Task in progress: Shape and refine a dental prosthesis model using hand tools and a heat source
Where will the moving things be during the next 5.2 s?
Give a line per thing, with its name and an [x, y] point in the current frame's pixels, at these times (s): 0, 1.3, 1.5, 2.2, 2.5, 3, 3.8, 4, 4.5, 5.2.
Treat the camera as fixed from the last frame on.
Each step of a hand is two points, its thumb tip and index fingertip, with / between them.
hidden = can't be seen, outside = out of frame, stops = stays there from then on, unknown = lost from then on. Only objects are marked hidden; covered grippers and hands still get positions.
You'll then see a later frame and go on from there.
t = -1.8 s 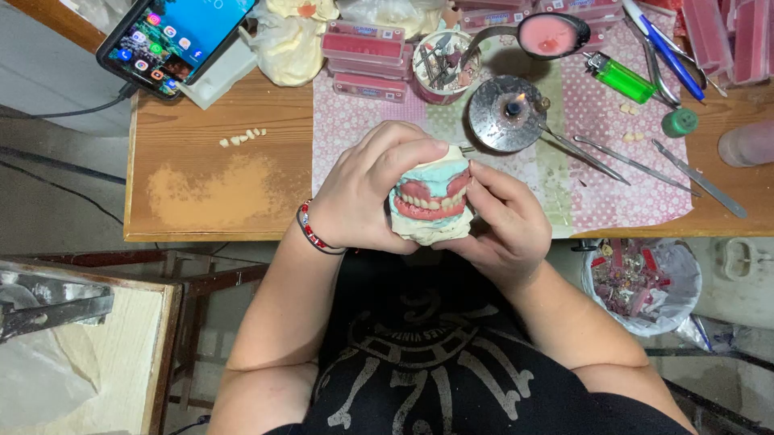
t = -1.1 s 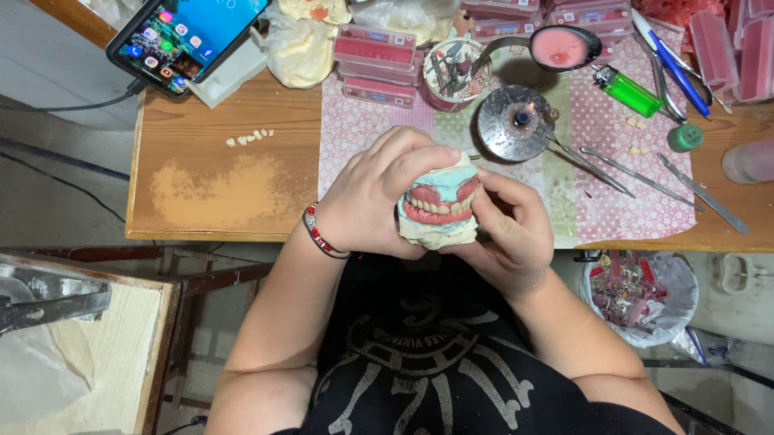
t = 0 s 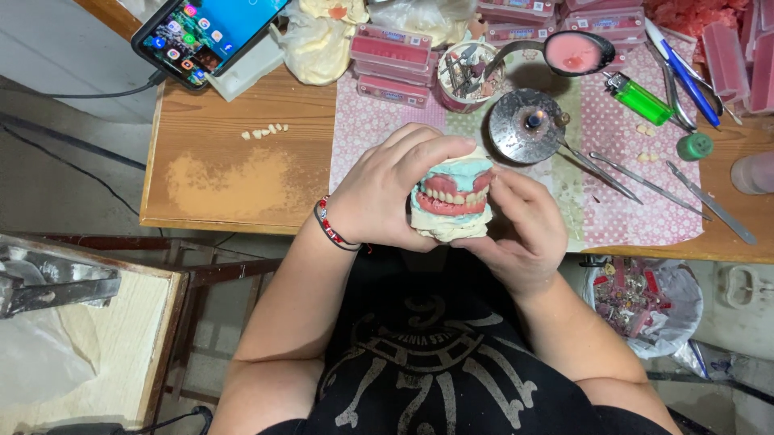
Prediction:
denture model on hinged articulator: [451, 197] [467, 200] [464, 201] [450, 183] [439, 163] [437, 141] [442, 139] stops
left hand: [451, 233]/[468, 147] [463, 238]/[466, 146] [462, 236]/[466, 147] [420, 245]/[446, 112] [452, 185]/[424, 69] [463, 118]/[451, 65] [463, 123]/[456, 66] [462, 120]/[447, 68] [461, 119]/[450, 59] [465, 118]/[451, 60]
right hand: [458, 242]/[494, 180] [465, 232]/[537, 205] [464, 226]/[537, 211] [463, 226]/[494, 193] [459, 216]/[487, 194] [458, 206]/[475, 190] [426, 216]/[428, 203] [433, 218]/[436, 206] stops

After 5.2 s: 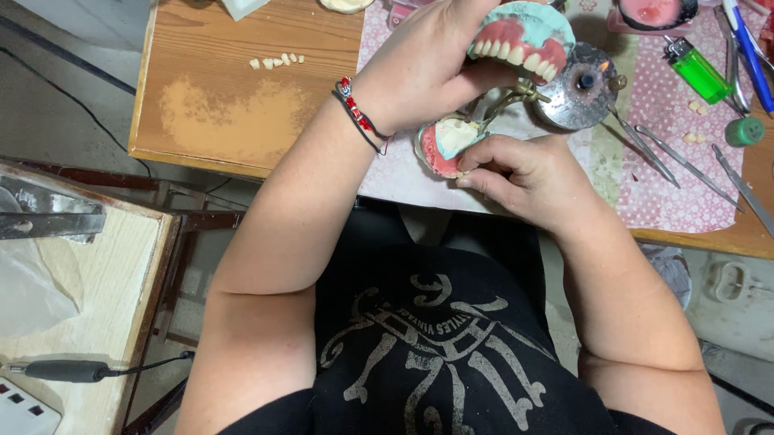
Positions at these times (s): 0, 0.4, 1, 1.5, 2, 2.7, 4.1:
denture model on hinged articulator: [489, 94] [488, 95] [479, 94] [513, 110] [512, 144] [512, 148] [438, 117]
left hand: [520, 75]/outside [516, 79]/[531, 2] [512, 62]/outside [542, 113]/[564, 7] [471, 236]/[572, 84] [507, 201]/[544, 86] [464, 181]/[406, 72]
right hand: [460, 181]/[466, 170] [458, 181]/[466, 168] [456, 194]/[492, 115] [479, 206]/[502, 143] [485, 211]/[512, 148] [497, 212]/[527, 125] [718, 233]/[736, 274]

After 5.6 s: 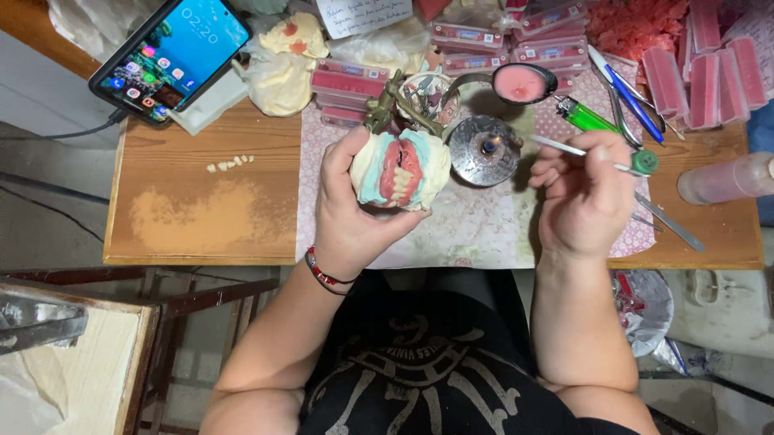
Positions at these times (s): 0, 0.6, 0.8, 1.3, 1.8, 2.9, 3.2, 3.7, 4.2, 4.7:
metal wax spatula: [578, 152] [589, 126] [590, 127] [588, 127] [565, 147] [558, 180] [521, 195] [518, 192] [571, 165] [565, 153]
right hand: [594, 148]/[578, 145] [605, 121]/[589, 119] [608, 123]/[593, 120] [610, 123]/[590, 120] [589, 136]/[568, 139] [591, 168]/[561, 176] [536, 189]/[519, 186] [530, 188]/[514, 183] [601, 163]/[571, 159] [583, 138]/[556, 141]

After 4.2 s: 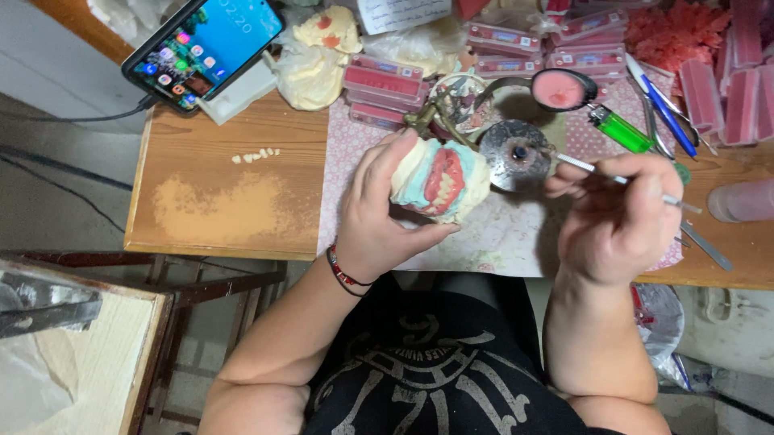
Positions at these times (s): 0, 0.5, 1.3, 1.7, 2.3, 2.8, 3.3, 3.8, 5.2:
metal wax spatula: [614, 178] [604, 164] [629, 138] [631, 136] [628, 138] [628, 138] [623, 136] [618, 143] [556, 193]
right hand: [649, 177]/[614, 171] [626, 150]/[594, 152] [648, 133]/[623, 128] [653, 134]/[628, 126] [647, 134]/[620, 127] [646, 135]/[619, 126] [648, 133]/[619, 126] [645, 137]/[611, 131] [566, 185]/[544, 185]

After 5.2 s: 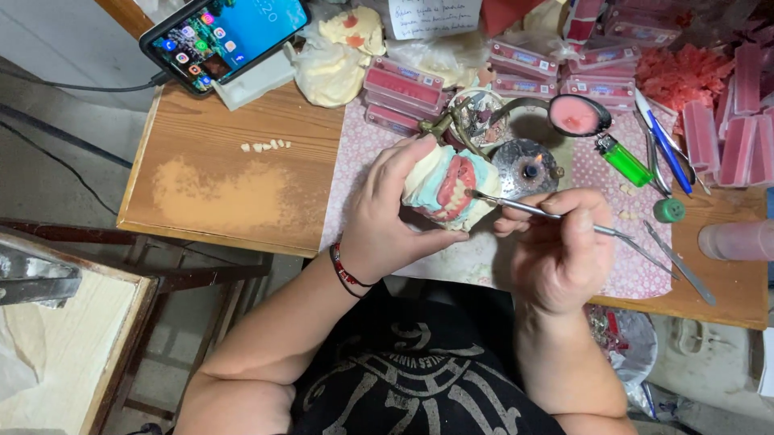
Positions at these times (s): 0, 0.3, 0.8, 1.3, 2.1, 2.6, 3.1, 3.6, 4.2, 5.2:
metal wax spatula: [566, 219] [567, 219] [564, 223] [546, 243] [604, 200] [608, 203] [611, 204] [607, 204] stops
right hand: [578, 212]/[554, 210] [573, 213]/[554, 209] [575, 222]/[555, 214] [562, 247]/[536, 234] [619, 189]/[583, 184] [626, 192]/[592, 187] [626, 194]/[595, 190] [626, 195]/[593, 192] stops

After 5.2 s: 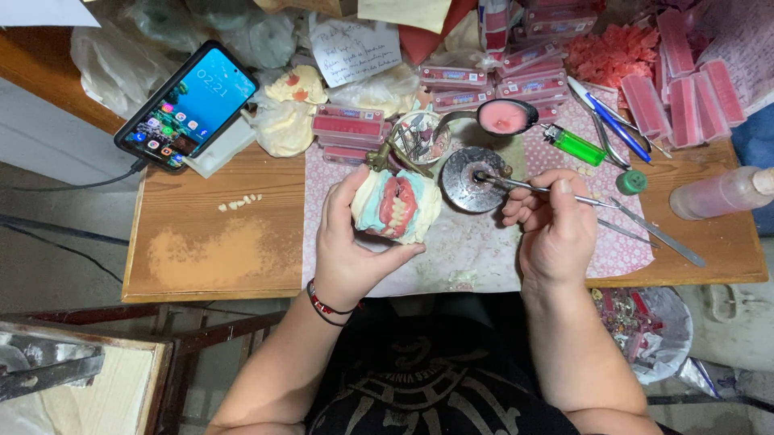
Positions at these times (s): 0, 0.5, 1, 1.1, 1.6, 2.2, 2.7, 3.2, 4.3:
metal wax spatula: [553, 193] [551, 194] [555, 192] [545, 204] [480, 231] [485, 221] [487, 221] [487, 222] [490, 215]
right hand: [564, 181]/[538, 183] [564, 181]/[539, 182] [575, 186]/[547, 183] [573, 198]/[545, 192] [495, 232]/[473, 227] [510, 218]/[479, 215] [512, 219]/[480, 213] [512, 221]/[480, 215] [512, 212]/[483, 204]

